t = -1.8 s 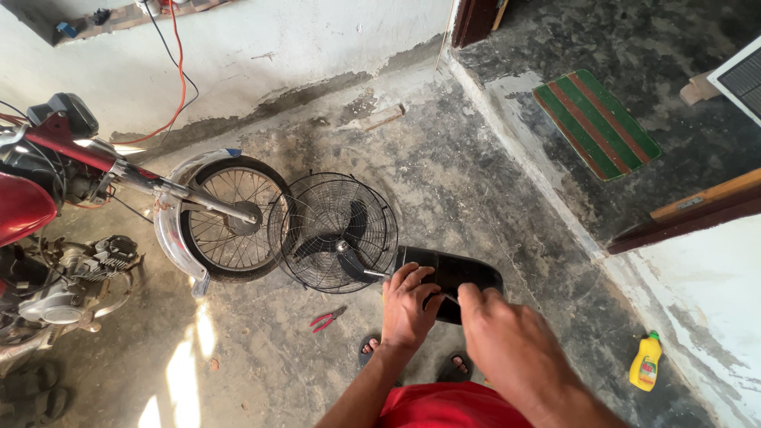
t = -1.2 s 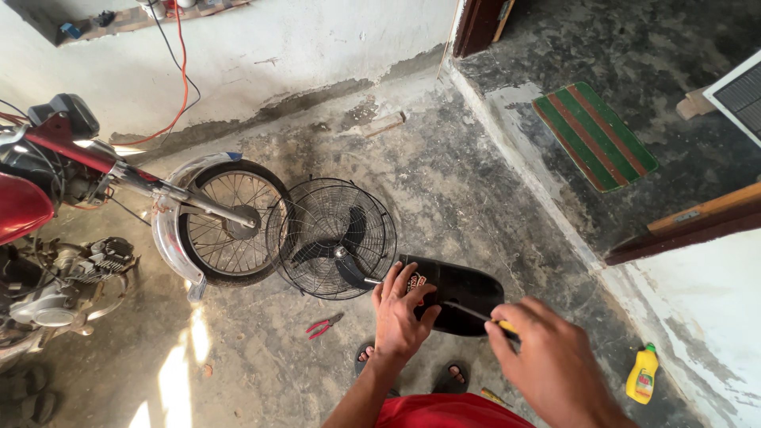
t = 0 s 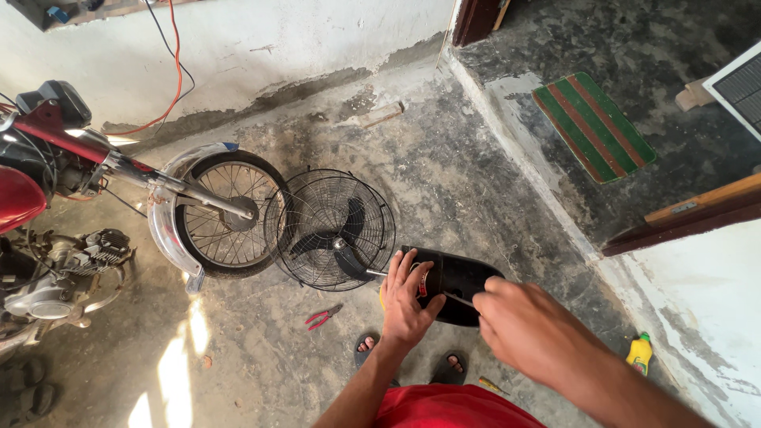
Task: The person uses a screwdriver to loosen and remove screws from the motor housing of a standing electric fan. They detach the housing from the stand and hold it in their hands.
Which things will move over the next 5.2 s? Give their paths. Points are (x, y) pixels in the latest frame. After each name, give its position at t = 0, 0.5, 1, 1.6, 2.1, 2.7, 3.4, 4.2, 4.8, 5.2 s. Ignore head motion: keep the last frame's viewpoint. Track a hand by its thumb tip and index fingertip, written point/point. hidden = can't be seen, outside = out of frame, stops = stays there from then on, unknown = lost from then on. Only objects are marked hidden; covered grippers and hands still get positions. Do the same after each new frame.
yellow and black handled screwdriver: (472, 304) (462, 297) (465, 294) (471, 296) (462, 299) (469, 304) (479, 302) (496, 299) (496, 301) (487, 298)
left hand: (441, 300)/(429, 263) (442, 300)/(445, 286) (442, 303)/(445, 287) (444, 304)/(443, 288) (450, 308)/(442, 294) (450, 306)/(440, 294) (444, 299)/(441, 292) stops
right hand: (487, 319)/(483, 319) (480, 311)/(479, 315) (477, 300)/(483, 305) (489, 306)/(473, 295) (500, 309)/(471, 296) (490, 323)/(478, 313) (483, 311)/(487, 303) (501, 306)/(509, 297) (500, 306)/(510, 302) (490, 305)/(497, 294)

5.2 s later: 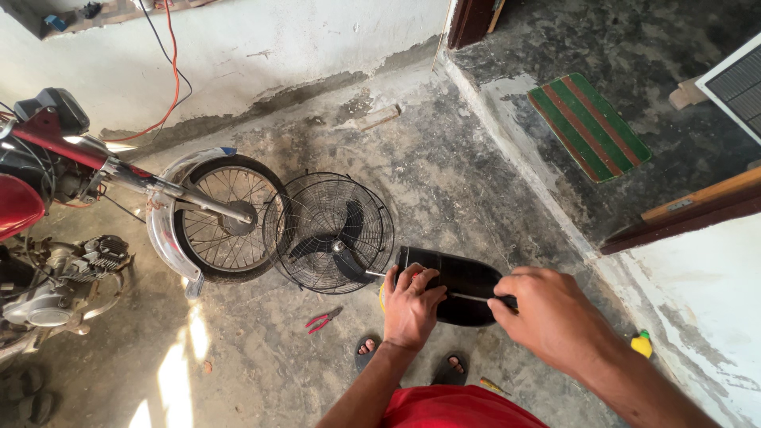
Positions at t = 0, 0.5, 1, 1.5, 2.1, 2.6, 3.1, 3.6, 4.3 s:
yellow and black handled screwdriver: (487, 300) (489, 298) (471, 293) (477, 293) (474, 290) (471, 294) (468, 295) (468, 296) (458, 288)
right hand: (491, 307)/(497, 296) (491, 307)/(498, 293) (476, 296)/(479, 287) (478, 305)/(478, 292) (483, 306)/(477, 293) (473, 305)/(479, 302) (473, 289)/(488, 299) (480, 303)/(479, 300) (467, 277)/(477, 272)

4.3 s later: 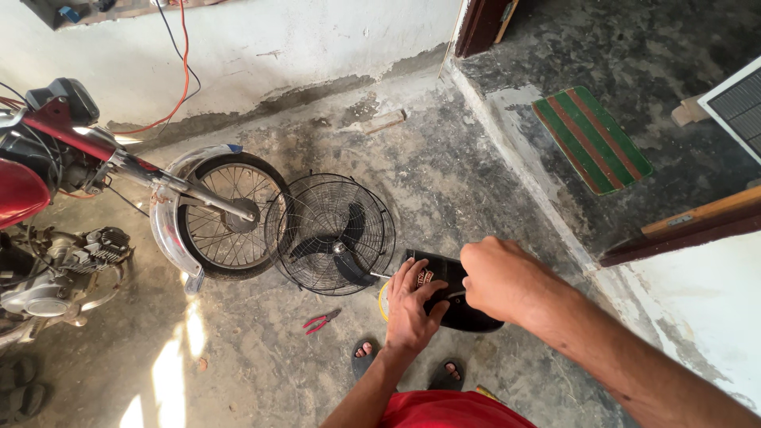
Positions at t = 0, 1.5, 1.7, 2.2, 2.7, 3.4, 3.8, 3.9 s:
right hand: (472, 282)/(482, 278) (489, 295)/(486, 296) (480, 297)/(480, 295) (477, 308)/(467, 301) (483, 295)/(469, 298) (480, 292)/(467, 290) (473, 296)/(479, 304) (477, 297)/(476, 303)

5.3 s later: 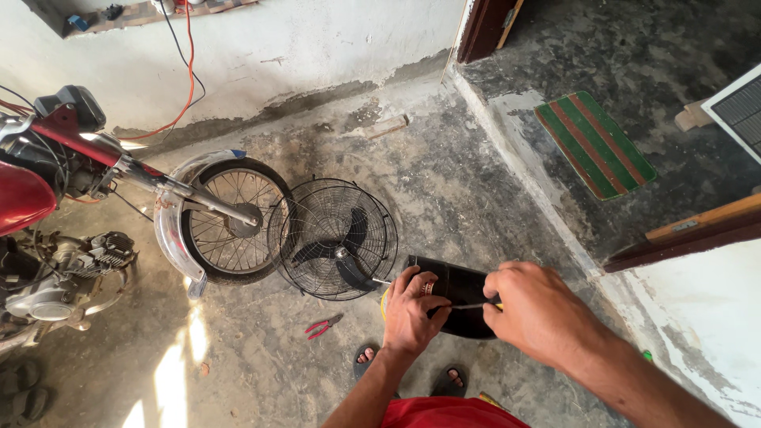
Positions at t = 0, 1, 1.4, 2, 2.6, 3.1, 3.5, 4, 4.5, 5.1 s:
yellow and black handled screwdriver: (484, 306) (465, 308) (457, 305) (465, 301) (474, 296) (469, 298) stops
right hand: (492, 312)/(490, 297) (477, 313)/(484, 312) (483, 322)/(475, 319) (478, 300)/(480, 298) (484, 303)/(475, 289) (475, 293)/(495, 300) (477, 299)/(480, 308) (470, 295)/(479, 304) (481, 302)/(470, 298) (476, 301)/(463, 279)

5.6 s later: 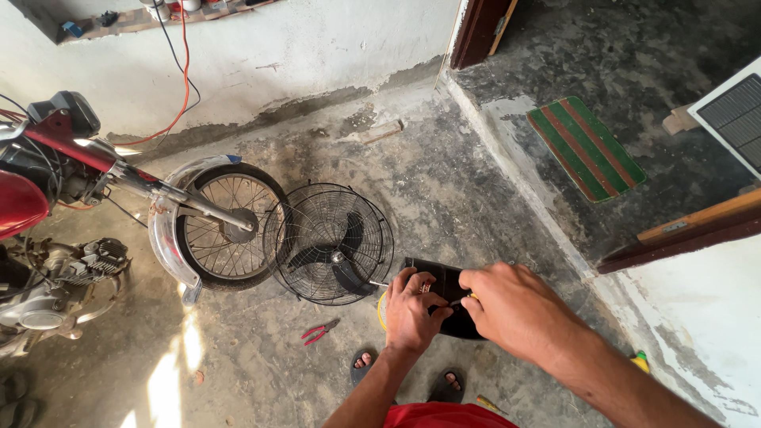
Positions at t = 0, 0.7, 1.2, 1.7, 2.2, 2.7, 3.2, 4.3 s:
yellow and black handled screwdriver: (466, 298) (479, 294) (479, 294) (478, 294) (480, 296) (482, 298) (481, 300) (474, 299)
right hand: (469, 305)/(468, 298) (484, 299)/(485, 287) (482, 300)/(482, 287) (482, 303)/(481, 291) (483, 304)/(481, 291) (488, 308)/(482, 294) (492, 313)/(482, 300) (482, 303)/(476, 291)

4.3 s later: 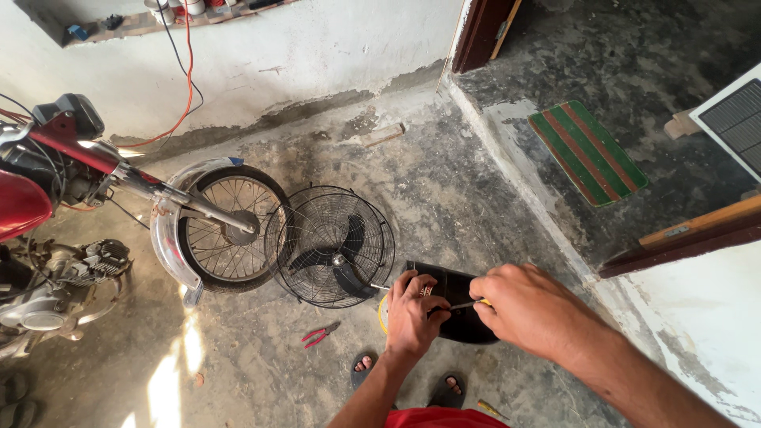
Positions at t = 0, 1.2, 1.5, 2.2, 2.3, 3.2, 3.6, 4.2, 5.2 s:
yellow and black handled screwdriver: (476, 303) (473, 305) (465, 304) (463, 307) (460, 305) (453, 306) (458, 307) (469, 306) (471, 308)
right hand: (483, 307)/(477, 295) (481, 312)/(478, 305) (475, 302)/(480, 302) (475, 305)/(460, 295) (470, 298)/(463, 293) (462, 300)/(468, 296) (466, 298)/(462, 288) (472, 293)/(477, 295) (484, 299)/(474, 287)

